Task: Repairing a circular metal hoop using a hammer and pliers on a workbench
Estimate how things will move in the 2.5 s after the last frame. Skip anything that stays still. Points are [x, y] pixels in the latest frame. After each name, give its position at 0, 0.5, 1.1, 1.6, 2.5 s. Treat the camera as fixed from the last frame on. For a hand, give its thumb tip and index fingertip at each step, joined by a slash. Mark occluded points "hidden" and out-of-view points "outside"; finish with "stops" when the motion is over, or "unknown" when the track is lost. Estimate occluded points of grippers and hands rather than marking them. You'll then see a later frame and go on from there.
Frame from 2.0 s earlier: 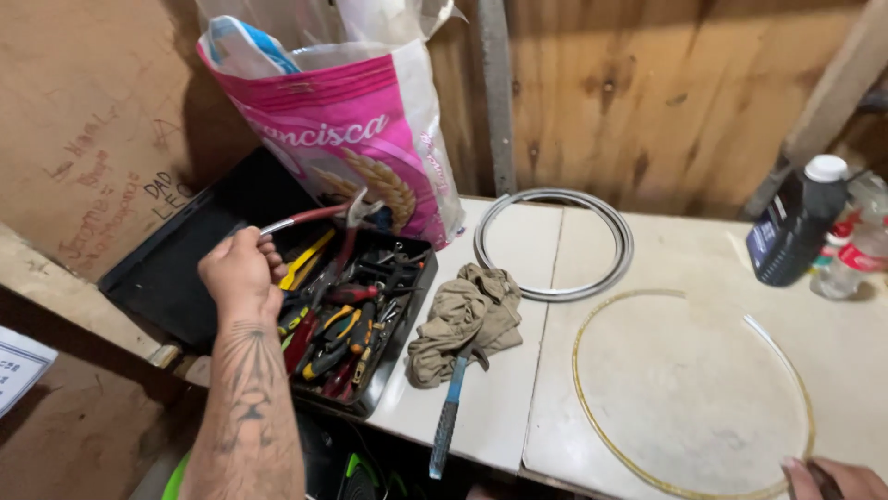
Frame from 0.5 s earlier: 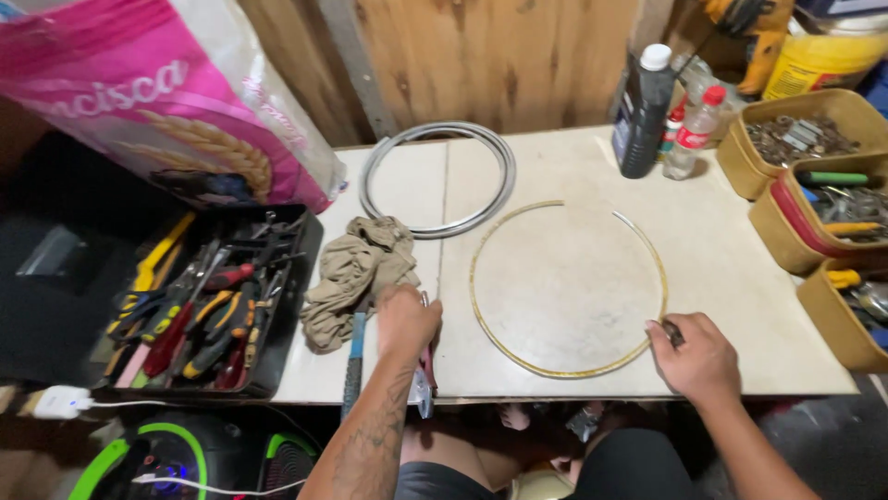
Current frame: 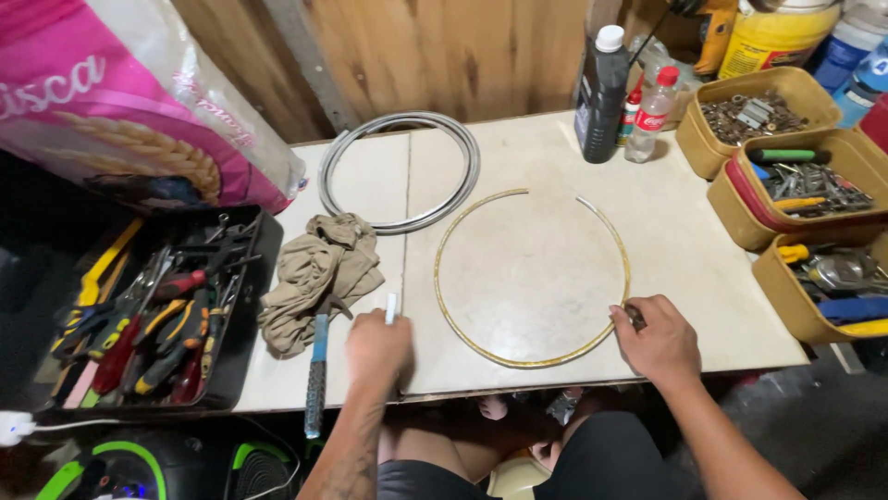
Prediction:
red-handled metal pliers: [398, 347] [482, 330] [490, 333] stops
small dark metal tool: [634, 315] [636, 316] [634, 316] [633, 318] [616, 327]
left hand: [400, 318]/[388, 325] [490, 351]/[499, 290] [493, 346]/[501, 288] [497, 348]/[506, 329] [492, 335]/[498, 338]
right hand: [611, 310]/[627, 303] [618, 313]/[626, 310] [617, 311]/[624, 309] [617, 312]/[624, 307] [591, 329]/[606, 315]

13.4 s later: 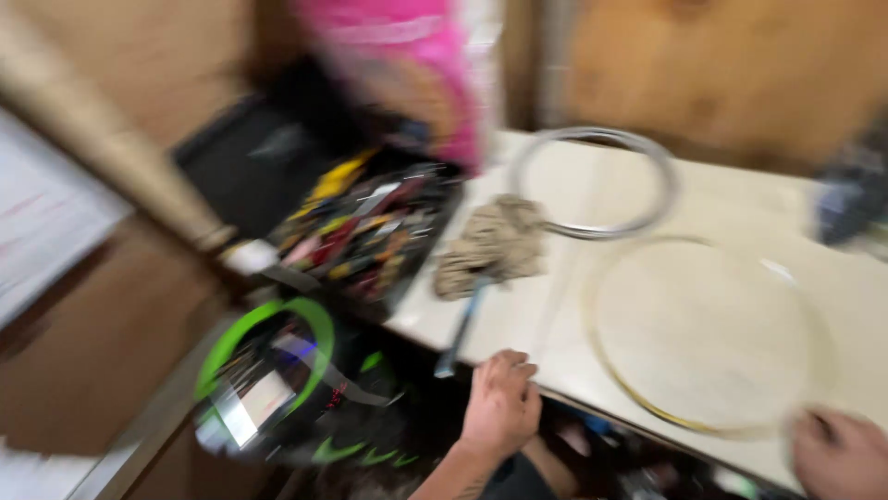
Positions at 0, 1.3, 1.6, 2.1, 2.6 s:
gold open metal hoop: [708, 336] [686, 304] [692, 323] [683, 399] [696, 404]
left hand: [535, 386]/[537, 371] [583, 364]/[572, 337] [573, 378]/[564, 353] [594, 421]/[595, 430] [605, 426]/[604, 436]
right hand: [806, 421]/[805, 407] [820, 435]/[813, 419] [822, 461]/[815, 447] outside outside

